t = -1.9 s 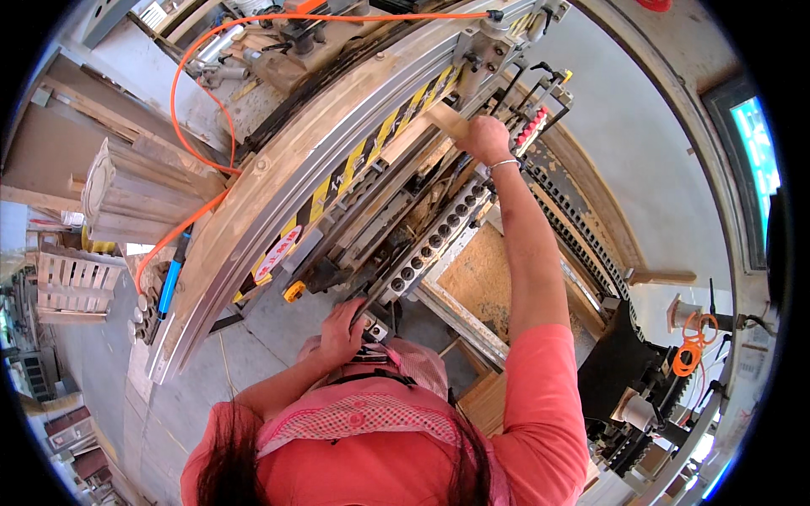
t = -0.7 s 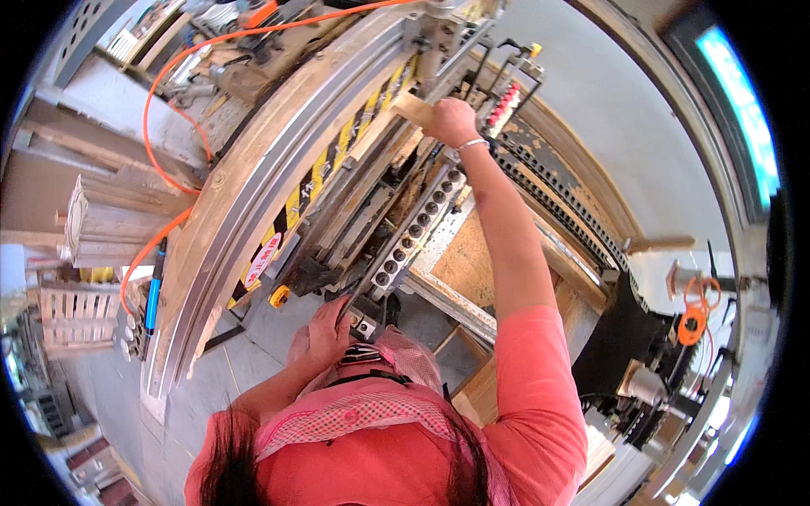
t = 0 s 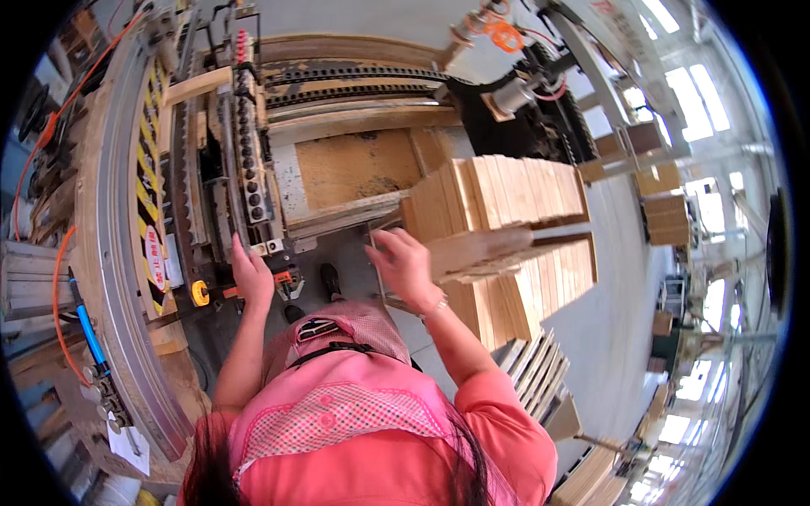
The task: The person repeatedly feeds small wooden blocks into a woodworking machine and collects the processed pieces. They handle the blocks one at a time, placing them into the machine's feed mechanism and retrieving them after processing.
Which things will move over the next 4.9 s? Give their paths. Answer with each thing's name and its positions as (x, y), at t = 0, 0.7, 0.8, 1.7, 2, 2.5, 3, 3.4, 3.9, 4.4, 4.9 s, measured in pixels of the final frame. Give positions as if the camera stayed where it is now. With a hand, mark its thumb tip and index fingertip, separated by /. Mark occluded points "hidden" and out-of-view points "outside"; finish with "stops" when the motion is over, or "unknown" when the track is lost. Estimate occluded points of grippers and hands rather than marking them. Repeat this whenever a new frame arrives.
small wooden block: (197, 86) (197, 86) (197, 86) (197, 86) (197, 86) hidden hidden hidden (184, 96) stops
small wooden block: (520, 297) (520, 297) (524, 294) (298, 108) (243, 84) (188, 82) (187, 86) (187, 85) (187, 84) (184, 84) (189, 76)
left hand: (252, 252)/(236, 233) (251, 247)/(235, 229) (252, 247)/(236, 229) (260, 255)/(240, 238) (257, 252)/(240, 237) (259, 251)/(242, 237) (256, 229)/(234, 222) (207, 131)/(205, 131) (185, 102)/(196, 94) (184, 101)/(193, 96) (192, 100)/(195, 98)
right hand: (372, 252)/(376, 237) (517, 314)/(531, 307) (521, 312)/(535, 306) (332, 131)/(328, 107) (272, 104)/(273, 87) (207, 94)/(211, 78) (208, 96)/(209, 82) (208, 96)/(210, 83) (206, 97)/(211, 85) (206, 93)/(208, 86) (204, 92)/(216, 77)

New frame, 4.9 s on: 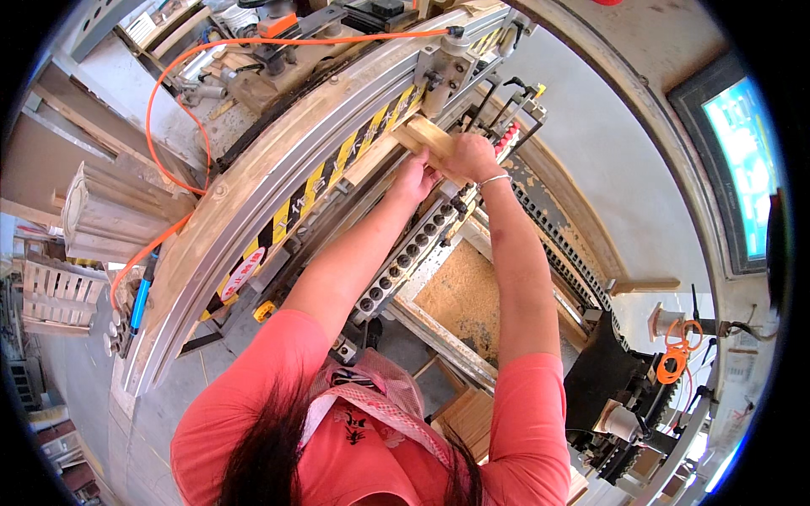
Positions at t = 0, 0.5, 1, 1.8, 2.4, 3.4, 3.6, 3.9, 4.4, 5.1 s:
small wooden block: (419, 148) (430, 194) (332, 315) (330, 332) (329, 333) (331, 334) (331, 335) (331, 335) (330, 335) (296, 352)
left hand: (424, 146)/(428, 146) (432, 186)/(436, 183) (335, 308)/(340, 295) (339, 328)/(336, 324) (337, 331)/(336, 325) (337, 334)/(335, 326) (336, 336)/(335, 324) (336, 337)/(335, 323) (336, 335)/(333, 322) (310, 352)/(313, 343)
right hand: (437, 158)/(459, 154) (448, 162)/(463, 152) (434, 166)/(446, 158) (423, 159)/(442, 150) (431, 168)/(448, 155) (428, 168)/(446, 155) (427, 168)/(446, 156) (428, 167)/(444, 157) (428, 166)/(442, 156) (431, 162)/(447, 149)

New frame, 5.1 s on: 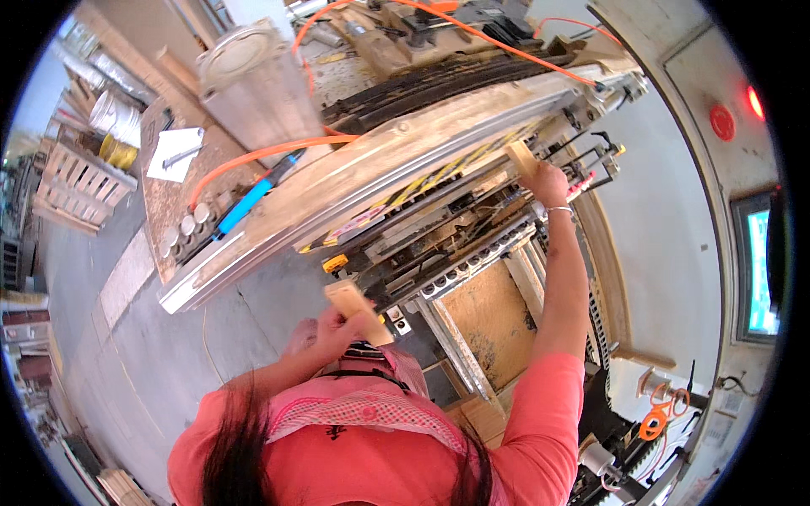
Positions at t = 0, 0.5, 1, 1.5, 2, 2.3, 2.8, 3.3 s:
small wooden block: (358, 312) (253, 235) (283, 197) (283, 200) hidden hidden hidden hidden
small wooden block: (525, 162) (544, 173) (559, 243) (554, 207) (530, 166) (524, 161) stops
left hand: (363, 316)/(366, 309) (248, 234)/(245, 229) (275, 198)/(274, 193) (276, 201)/(272, 197) (366, 317)/(366, 299) (389, 313)/(391, 296) stops
right hand: (521, 180)/(537, 174) (539, 182)/(555, 160) (550, 246)/(559, 232) (541, 241)/(553, 227) (527, 184)/(543, 172) (523, 179)/(538, 176) stops

